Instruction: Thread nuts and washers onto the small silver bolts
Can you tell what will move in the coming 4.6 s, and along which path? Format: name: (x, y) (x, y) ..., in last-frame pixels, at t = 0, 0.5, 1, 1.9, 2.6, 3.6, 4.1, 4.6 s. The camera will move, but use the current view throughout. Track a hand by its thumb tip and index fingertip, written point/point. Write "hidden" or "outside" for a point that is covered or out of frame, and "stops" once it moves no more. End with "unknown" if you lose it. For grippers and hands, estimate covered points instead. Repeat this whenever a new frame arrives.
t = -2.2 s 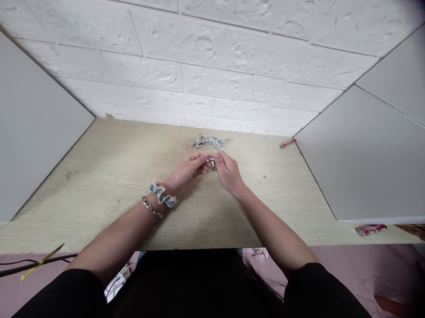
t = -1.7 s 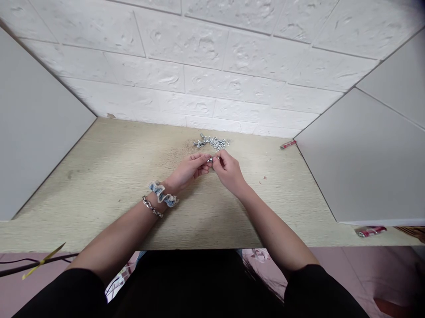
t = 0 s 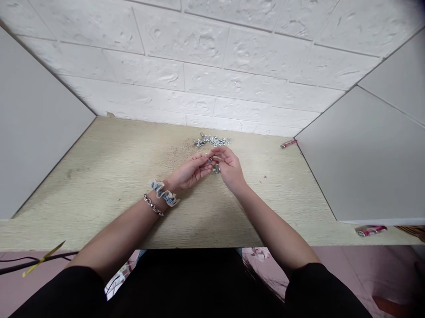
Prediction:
left hand: (208, 156)/(212, 157) (209, 157)/(212, 159) (197, 157)/(200, 158) (193, 157)/(198, 153) (196, 152)/(202, 149) (213, 165)/(218, 155) (209, 160)/(214, 155) (212, 163)/(215, 157)
right hand: (218, 165)/(210, 152) (212, 166)/(205, 158) (237, 150)/(231, 146) (230, 157)/(224, 158) (231, 164)/(228, 165) (215, 158)/(208, 150) (213, 159)/(209, 150) (220, 148)/(218, 166)

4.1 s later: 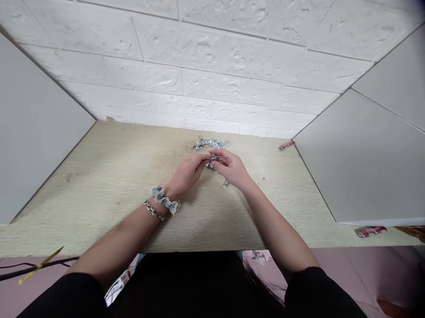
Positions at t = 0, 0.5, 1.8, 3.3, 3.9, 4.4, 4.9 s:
left hand: (208, 162)/(212, 158) (210, 165)/(214, 160) (213, 163)/(214, 168) (215, 161)/(214, 163) (215, 162)/(215, 163) (212, 158)/(212, 160) (212, 159)/(212, 159)
right hand: (212, 162)/(208, 153) (218, 151)/(217, 168) (214, 157)/(216, 169) (212, 156)/(217, 168) (214, 156)/(215, 168) (212, 161)/(211, 162) (215, 162)/(209, 159)

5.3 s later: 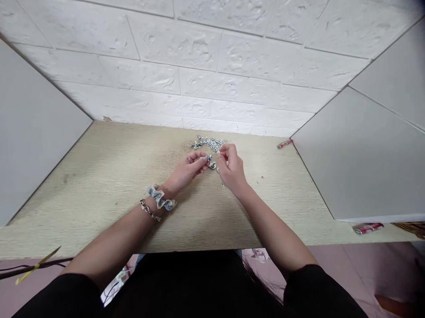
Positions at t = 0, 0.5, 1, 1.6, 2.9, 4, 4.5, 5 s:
right hand: (219, 156)/(216, 155) (211, 156)/(213, 168) (210, 162)/(212, 163) (218, 156)/(214, 158) (217, 160)/(208, 161) (213, 152)/(212, 167) (210, 156)/(215, 165) (209, 163)/(207, 161)

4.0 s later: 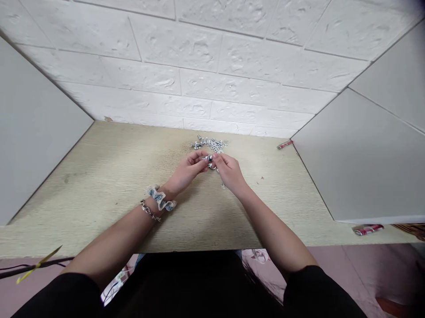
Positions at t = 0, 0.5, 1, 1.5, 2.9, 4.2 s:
right hand: (213, 153)/(212, 168) (210, 156)/(215, 166) (209, 163)/(208, 161) (219, 165)/(212, 169) (209, 159)/(210, 162) (212, 153)/(216, 172)

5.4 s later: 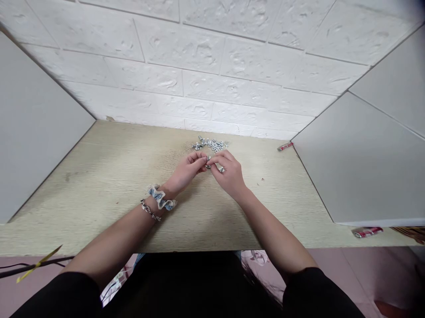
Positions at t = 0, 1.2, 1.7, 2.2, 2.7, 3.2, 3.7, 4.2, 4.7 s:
right hand: (213, 163)/(208, 166) (212, 161)/(213, 165) (213, 165)/(210, 162) (215, 156)/(218, 168) (213, 156)/(216, 169) (210, 164)/(208, 161) (214, 164)/(211, 163) (218, 161)/(217, 161) (214, 154)/(217, 173)

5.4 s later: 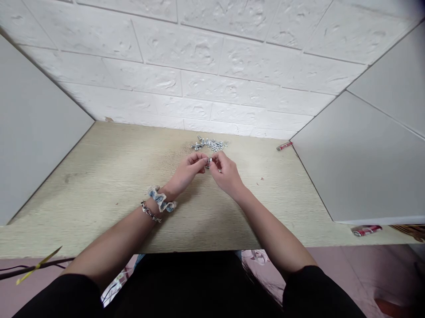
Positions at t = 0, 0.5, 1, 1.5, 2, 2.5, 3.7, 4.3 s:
right hand: (210, 163)/(211, 165) (215, 164)/(210, 164) (214, 155)/(219, 171) (213, 155)/(216, 170) (209, 161)/(210, 164) (211, 163)/(208, 160) (213, 153)/(214, 170) (209, 162)/(209, 162)

